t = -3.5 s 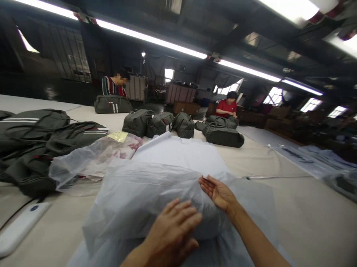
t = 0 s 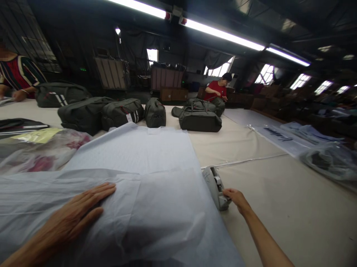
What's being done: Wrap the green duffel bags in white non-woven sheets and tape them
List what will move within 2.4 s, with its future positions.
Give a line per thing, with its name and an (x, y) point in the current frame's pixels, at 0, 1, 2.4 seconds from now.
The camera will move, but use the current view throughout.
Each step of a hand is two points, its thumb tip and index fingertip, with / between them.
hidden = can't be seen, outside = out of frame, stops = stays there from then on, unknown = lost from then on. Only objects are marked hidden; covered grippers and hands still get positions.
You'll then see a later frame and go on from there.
green duffel bag wrapped in white sheet: (84, 219) (42, 240) (31, 221)
piece of clear tape: (222, 190) hidden (124, 194)
left hand: (100, 210)/(114, 190) (107, 211)/(117, 193) (106, 222)/(116, 195)
right hand: (223, 190)/(223, 194) (207, 176)/(213, 181) (123, 191)/(128, 181)

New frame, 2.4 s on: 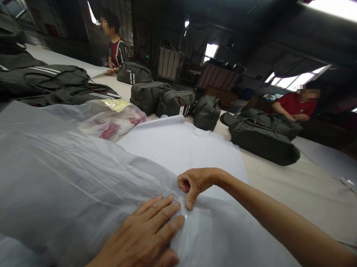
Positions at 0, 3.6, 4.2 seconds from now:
green duffel bag wrapped in white sheet: (106, 204) (119, 227) (85, 204)
left hand: (173, 259)/(190, 224) (112, 154)/(122, 158) (110, 159)/(115, 164)

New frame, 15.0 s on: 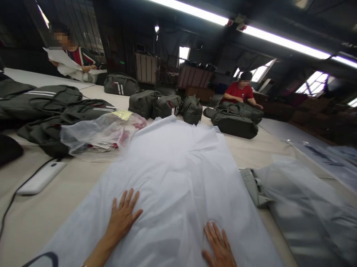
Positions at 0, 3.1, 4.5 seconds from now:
white non-woven sheet: (176, 197) (206, 161) (213, 162)
left hand: (136, 210)/(136, 194) (190, 144)/(186, 140) (195, 148)/(195, 144)

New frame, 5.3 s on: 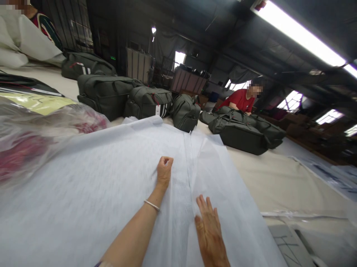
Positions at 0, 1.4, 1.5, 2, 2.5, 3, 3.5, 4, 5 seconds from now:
white non-woven sheet: (220, 200) (219, 198) (219, 198) (219, 197) (217, 195) (213, 197) (213, 193) (214, 193) (228, 223)
left hand: (171, 159)/(171, 161) (191, 158)/(189, 170) (191, 163)/(188, 168) (191, 153)/(190, 166) unknown

